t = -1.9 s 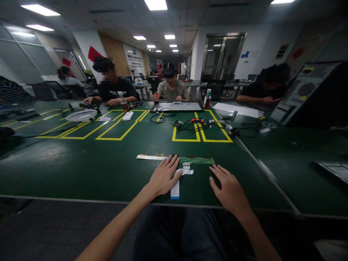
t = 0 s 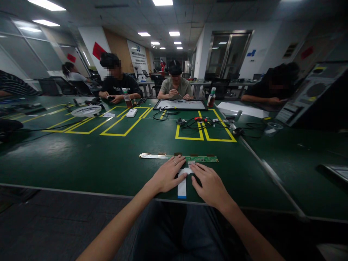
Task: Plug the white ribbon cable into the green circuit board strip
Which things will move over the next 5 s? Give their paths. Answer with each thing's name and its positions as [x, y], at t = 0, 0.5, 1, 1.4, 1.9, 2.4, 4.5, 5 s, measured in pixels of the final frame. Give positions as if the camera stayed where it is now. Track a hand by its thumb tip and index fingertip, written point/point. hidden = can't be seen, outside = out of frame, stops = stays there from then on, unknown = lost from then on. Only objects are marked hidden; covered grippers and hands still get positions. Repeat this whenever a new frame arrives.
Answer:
green circuit board strip: [179, 157] [179, 158] [179, 157] [179, 157] [179, 158] [179, 158] [62, 169] [64, 166]
white ribbon cable: [183, 179] [183, 179] [183, 179] [183, 178] [184, 179] [184, 179] [87, 162] [87, 163]
left hand: [187, 175]/[188, 161] [187, 174]/[189, 161] [187, 173]/[189, 161] [186, 175]/[189, 161] [186, 173]/[188, 162] [186, 173]/[189, 162] [85, 160]/[87, 156] [86, 160]/[86, 154]
right hand: [194, 177]/[188, 166] [194, 176]/[188, 165] [194, 176]/[188, 165] [194, 176]/[188, 164] [193, 176]/[189, 164] [193, 175]/[189, 164] [214, 180]/[210, 168] [214, 180]/[210, 168]

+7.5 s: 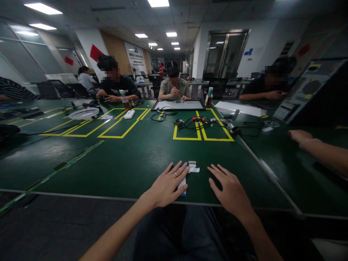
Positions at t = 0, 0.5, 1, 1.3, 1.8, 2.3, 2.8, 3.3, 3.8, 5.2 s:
green circuit board strip: [61, 168] [61, 168] [60, 170] [91, 161] [171, 153] [183, 158] stops
left hand: [187, 187]/[192, 168] [141, 162]/[139, 149] [80, 169]/[75, 166] [105, 160]/[102, 154] [176, 160]/[176, 151] [186, 166]/[185, 154] [188, 171]/[191, 161] stops
right hand: [212, 179]/[207, 167] [211, 179]/[208, 168] [211, 179]/[208, 168] [211, 179]/[208, 167] [211, 179]/[208, 168] [212, 177]/[207, 167] [192, 178]/[188, 165] stops

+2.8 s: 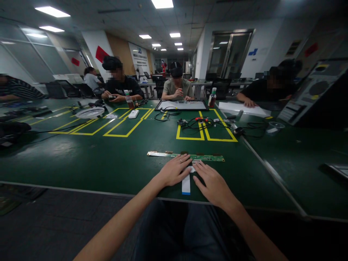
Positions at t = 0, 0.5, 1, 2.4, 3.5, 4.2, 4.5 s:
left hand: [191, 170]/[194, 160] [191, 171]/[193, 161] [192, 171]/[194, 162] [192, 171]/[194, 161] [190, 172]/[196, 163] [189, 172]/[198, 168] [189, 172]/[198, 168]
right hand: [195, 177]/[191, 165] [197, 176]/[193, 164] [197, 176]/[193, 164] [197, 175]/[193, 163] [197, 175]/[194, 163] [199, 171]/[194, 161] [209, 170]/[205, 167]

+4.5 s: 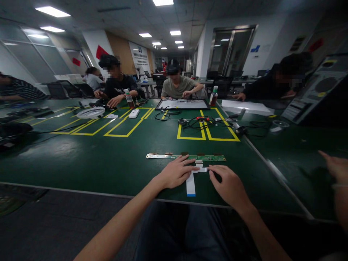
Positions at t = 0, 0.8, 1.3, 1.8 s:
green circuit board strip: [186, 157] [146, 154] [72, 168] hidden
white ribbon cable: [191, 178] [156, 167] [95, 165] hidden
left hand: [191, 173]/[200, 169] [156, 166]/[162, 159] [93, 164]/[98, 158] unknown
right hand: [211, 171]/[207, 168] [218, 175]/[214, 165] stops

